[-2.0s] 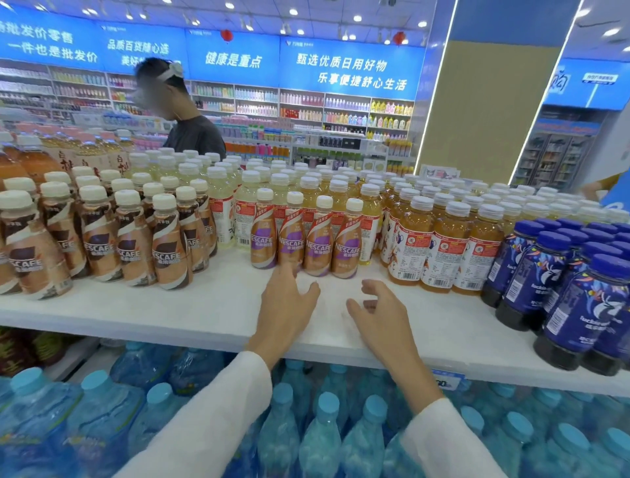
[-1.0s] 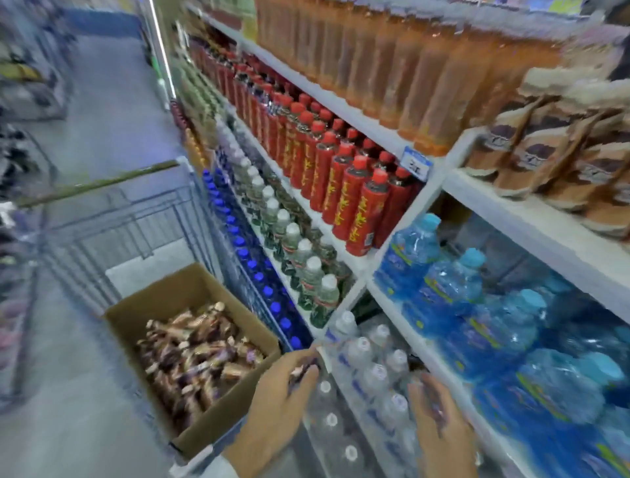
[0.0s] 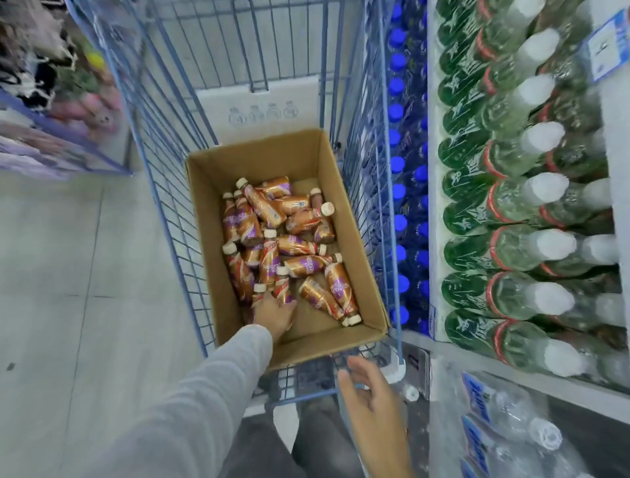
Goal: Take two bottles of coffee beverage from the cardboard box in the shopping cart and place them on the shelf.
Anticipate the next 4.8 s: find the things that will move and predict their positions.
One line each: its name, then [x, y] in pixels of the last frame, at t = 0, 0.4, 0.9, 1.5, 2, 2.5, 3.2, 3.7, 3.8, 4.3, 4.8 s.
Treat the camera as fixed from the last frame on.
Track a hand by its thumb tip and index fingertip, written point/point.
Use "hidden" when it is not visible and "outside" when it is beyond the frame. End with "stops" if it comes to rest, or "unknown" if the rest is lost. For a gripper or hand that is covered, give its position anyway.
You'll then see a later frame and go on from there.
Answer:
purple-label Nescafe coffee bottle: [257, 298] [257, 298] [245, 309] [239, 312] outside hidden hidden hidden hidden hidden hidden
purple-label Nescafe coffee bottle: [321, 299] [321, 299] [311, 290] [307, 307] outside hidden hidden hidden hidden hidden hidden
left hand: [293, 300]/[275, 297] [299, 305]/[274, 289] [260, 321]/[232, 298] [259, 329]/[238, 293] outside/[481, 465] unknown
right hand: [340, 371]/[344, 356] [343, 331]/[341, 323] [307, 283]/[316, 292] [298, 298]/[294, 294] outside unknown

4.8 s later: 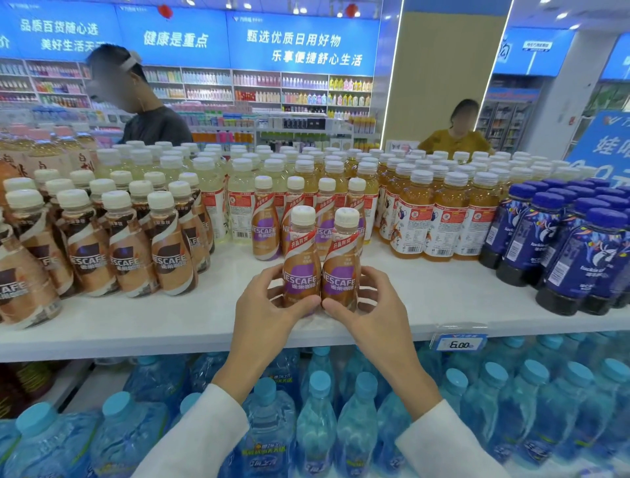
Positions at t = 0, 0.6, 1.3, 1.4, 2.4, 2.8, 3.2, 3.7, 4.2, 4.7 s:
purple-label Nescafe coffee bottle: [301, 260] [261, 244] [259, 244] [260, 245] [261, 230] [261, 230] [261, 233] [261, 233] hidden hidden
purple-label Nescafe coffee bottle: [342, 262] [389, 227] [381, 220] [380, 219] [380, 220] [381, 219] [382, 221] [382, 221] hidden hidden
left hand: [320, 296]/[289, 262] [276, 276]/[251, 252] [273, 276]/[248, 251] [274, 276]/[247, 251] [278, 257]/[251, 242] [278, 257]/[251, 240] [268, 267]/[236, 255] [198, 388]/[196, 370] outside unknown
right hand: [325, 301]/[353, 269] [377, 252]/[393, 228] [373, 245]/[388, 226] [372, 244]/[387, 225] [373, 246]/[389, 221] [372, 246]/[390, 222] [376, 255]/[388, 241] [360, 339]/[354, 316] outside outside

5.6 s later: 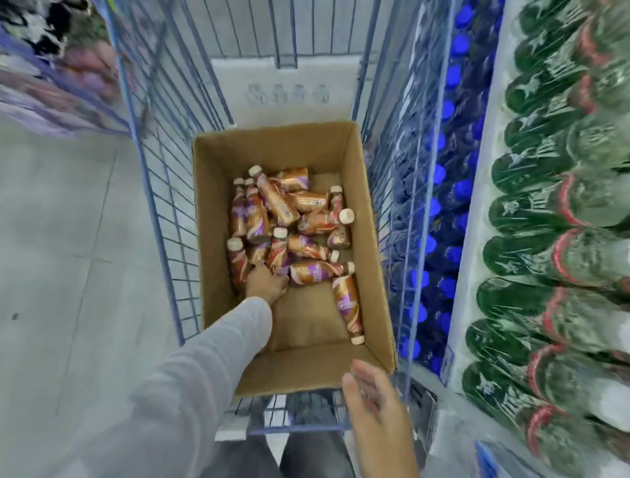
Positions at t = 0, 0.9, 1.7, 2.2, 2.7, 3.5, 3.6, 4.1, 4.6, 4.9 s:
purple-label Nescafe coffee bottle: [279, 253] [249, 290] [206, 331] [198, 404] hidden hidden hidden hidden hidden hidden
purple-label Nescafe coffee bottle: hidden [273, 296] [269, 306] [322, 446] hidden hidden hidden hidden hidden hidden
left hand: [287, 274]/[264, 265] [270, 311]/[236, 303] [234, 352]/[207, 333] [244, 432]/[219, 389] outside unknown
right hand: [342, 376]/[346, 364] [320, 288]/[323, 288] [253, 316]/[278, 310] [287, 382]/[338, 367] unknown

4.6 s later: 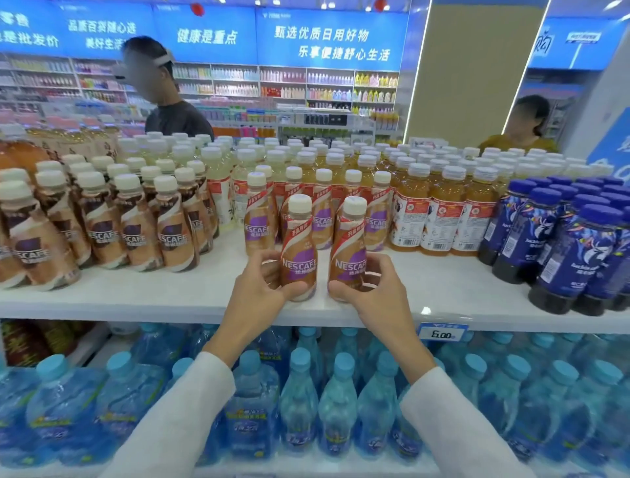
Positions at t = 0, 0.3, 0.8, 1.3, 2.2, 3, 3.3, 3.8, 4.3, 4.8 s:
purple-label Nescafe coffee bottle: [298, 248] [303, 246] [289, 225] [290, 218] stops
purple-label Nescafe coffee bottle: [348, 249] [343, 248] [321, 227] stops
left hand: [307, 287]/[284, 257] [318, 283]/[289, 252] [303, 258]/[278, 244] [299, 247]/[274, 231] [297, 245]/[273, 232] [298, 259]/[278, 255] [264, 311]/[252, 303] outside outside outside
right hand: [329, 285]/[356, 258] [325, 282]/[357, 253] [307, 256]/[332, 238] [307, 247]/[332, 233] [308, 243]/[332, 228] [319, 266]/[330, 253] [307, 308]/[308, 289] outside outside outside

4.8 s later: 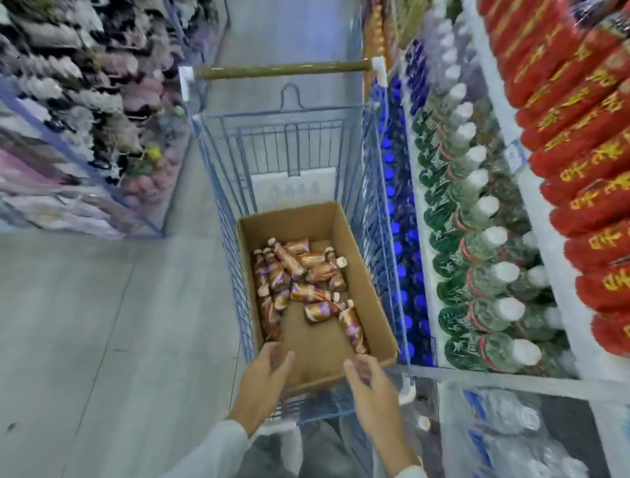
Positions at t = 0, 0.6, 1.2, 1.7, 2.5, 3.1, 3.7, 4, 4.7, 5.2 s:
purple-label Nescafe coffee bottle: [269, 314] [267, 307] [272, 306] [285, 319] [271, 312] [394, 402] hidden hidden hidden hidden
purple-label Nescafe coffee bottle: [324, 310] [324, 310] [324, 310] [325, 310] [324, 302] [471, 427] hidden hidden hidden hidden
left hand: [294, 353]/[288, 346] [285, 312]/[261, 327] [286, 311]/[270, 322] [293, 323]/[275, 330] [280, 323]/[269, 319] [401, 435]/[399, 407] unknown
right hand: [347, 357]/[351, 355] [349, 338]/[349, 338] [343, 322]/[342, 325] [310, 298]/[316, 314] [313, 307]/[314, 305] [448, 469]/[459, 416] unknown

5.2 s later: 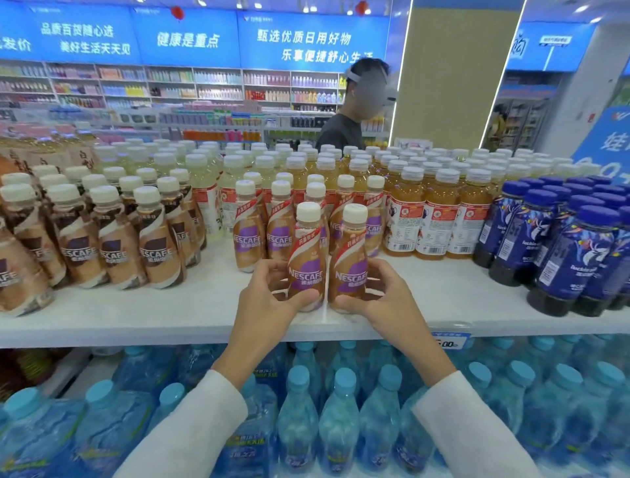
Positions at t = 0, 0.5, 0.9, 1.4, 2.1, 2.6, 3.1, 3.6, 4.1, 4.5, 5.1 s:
purple-label Nescafe coffee bottle: [307, 257] [312, 257] [350, 241] [347, 226] [346, 224] [345, 228] [345, 228] hidden hidden hidden hidden
purple-label Nescafe coffee bottle: [348, 259] [352, 259] [387, 247] [380, 231] [377, 228] [378, 229] [378, 229] hidden hidden hidden hidden
left hand: [319, 291]/[289, 264] [329, 290]/[302, 262] [363, 270]/[331, 247] [356, 254]/[330, 235] [356, 252]/[330, 235] [352, 262]/[334, 250] [233, 366]/[225, 355] outside unknown
right hand: [332, 303]/[353, 265] [338, 296]/[362, 265] [372, 277]/[385, 249] [368, 262]/[375, 235] [365, 255]/[378, 230] [370, 268]/[387, 236] [294, 357]/[292, 333] outside outside outside outside

